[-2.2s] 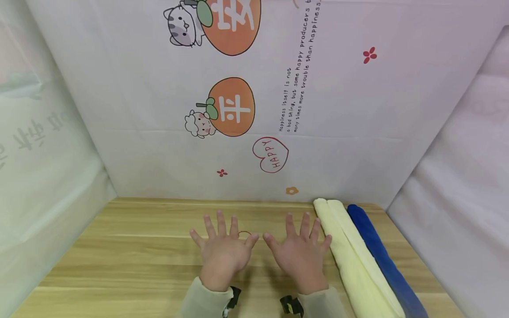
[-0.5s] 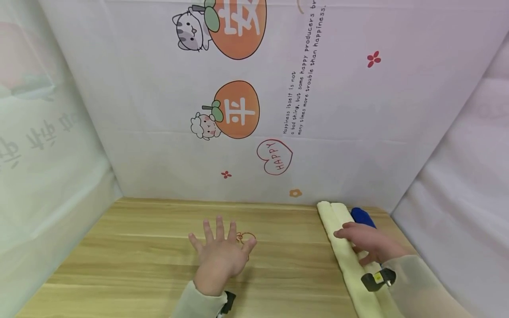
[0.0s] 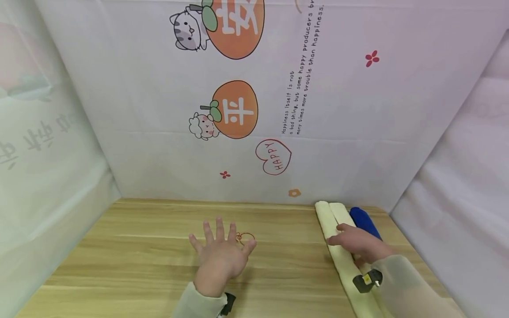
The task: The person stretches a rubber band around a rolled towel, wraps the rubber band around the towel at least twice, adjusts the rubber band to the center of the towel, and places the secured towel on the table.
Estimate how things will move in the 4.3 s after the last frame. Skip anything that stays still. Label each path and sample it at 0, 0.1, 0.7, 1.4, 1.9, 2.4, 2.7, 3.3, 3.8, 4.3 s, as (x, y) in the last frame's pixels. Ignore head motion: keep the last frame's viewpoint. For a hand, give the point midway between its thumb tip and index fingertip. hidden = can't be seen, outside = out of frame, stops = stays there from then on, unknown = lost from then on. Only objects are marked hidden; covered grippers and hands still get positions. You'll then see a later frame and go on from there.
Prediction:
cream rolled towel: (344, 262) (342, 262) (337, 261) (324, 262) (320, 263) (325, 260) (325, 256) (316, 253) (311, 250) (311, 249)
right hand: (336, 234) (335, 235) (332, 230) (322, 236) (317, 247) (323, 235) (322, 230) (314, 212) (314, 208) (315, 207)

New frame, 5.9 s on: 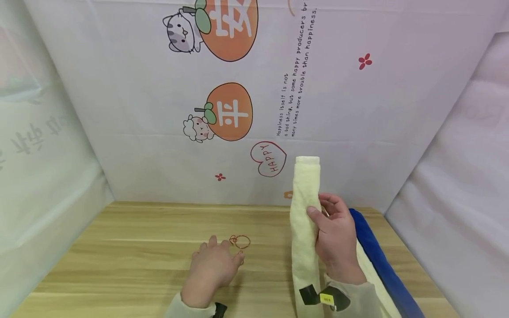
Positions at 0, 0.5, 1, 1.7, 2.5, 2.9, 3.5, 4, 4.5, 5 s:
red rubber band: (243, 241) (243, 241) (243, 241) (246, 232) (249, 222) (253, 218) (249, 221) (250, 222) (254, 218) (251, 209)
left hand: (241, 250) (239, 239) (251, 235) (251, 247) (256, 226) (258, 215) (261, 219) (261, 220) (261, 218) (264, 202)

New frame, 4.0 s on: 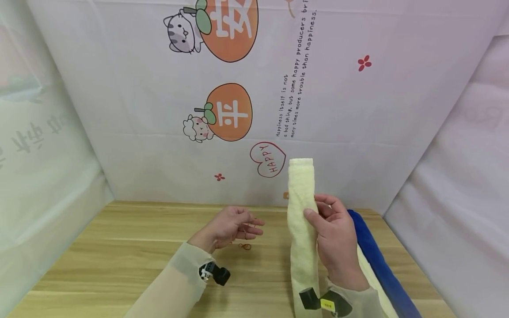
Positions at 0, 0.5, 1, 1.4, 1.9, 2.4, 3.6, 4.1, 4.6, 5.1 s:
red rubber band: (249, 222) (253, 218) (250, 209) (257, 181) (270, 176) (276, 188) (289, 196) (296, 193) (299, 192) (302, 192)
left hand: (260, 220) (260, 219) (263, 202) (272, 177) (285, 177) (290, 190) (278, 168) (287, 193) (297, 194) (298, 194)
right hand: (314, 203) (314, 203) (313, 204) (308, 207) (297, 213) (293, 216) (308, 212) (312, 209) (312, 210) (310, 200)

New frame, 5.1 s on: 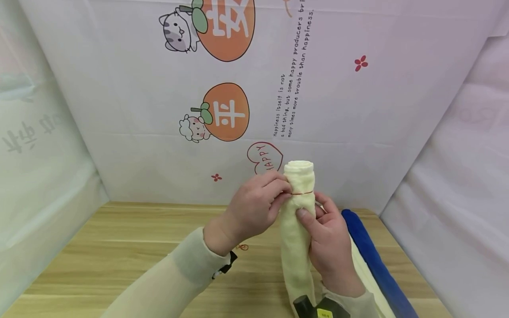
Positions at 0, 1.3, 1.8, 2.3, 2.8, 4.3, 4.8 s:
red rubber band: (300, 193) (289, 188) (288, 181) (286, 180) (296, 183) (299, 187) (299, 191)
left hand: (296, 194) (268, 184) (273, 172) (271, 164) (286, 178) (301, 185) (307, 191)
right hand: (307, 200) (314, 204) (306, 202) (307, 201) (316, 200) (309, 206) (318, 176)

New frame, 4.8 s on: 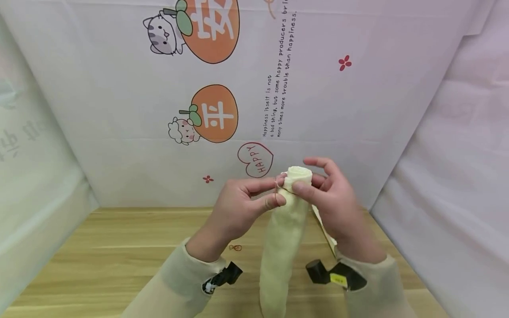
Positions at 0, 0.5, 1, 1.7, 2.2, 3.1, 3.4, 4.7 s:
cream rolled towel: (282, 238) (283, 234) (291, 215) (278, 229) (272, 233) (276, 229) (271, 240) (269, 250)
red rubber band: (285, 190) (289, 186) (289, 187) (278, 192) (281, 196) (284, 197) (271, 197) (264, 217)
left hand: (292, 190) (288, 196) (282, 189) (293, 194) (297, 196) (285, 189) (274, 182) (278, 190)
right hand: (304, 175) (306, 168) (315, 170) (286, 193) (284, 196) (286, 190) (282, 199) (279, 224)

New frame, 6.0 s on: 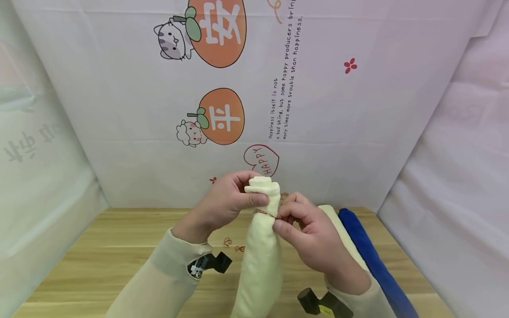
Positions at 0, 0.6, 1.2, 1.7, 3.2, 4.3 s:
cream rolled towel: (262, 249) (267, 249) (279, 256) (275, 259) (269, 253) (273, 253)
red rubber band: (266, 214) (270, 223) (278, 230) stops
left hand: (277, 196) (280, 191) (281, 198) (284, 222) (277, 224) (278, 193)
right hand: (280, 225) (283, 239) (292, 233) (285, 240) (288, 237) (290, 240)

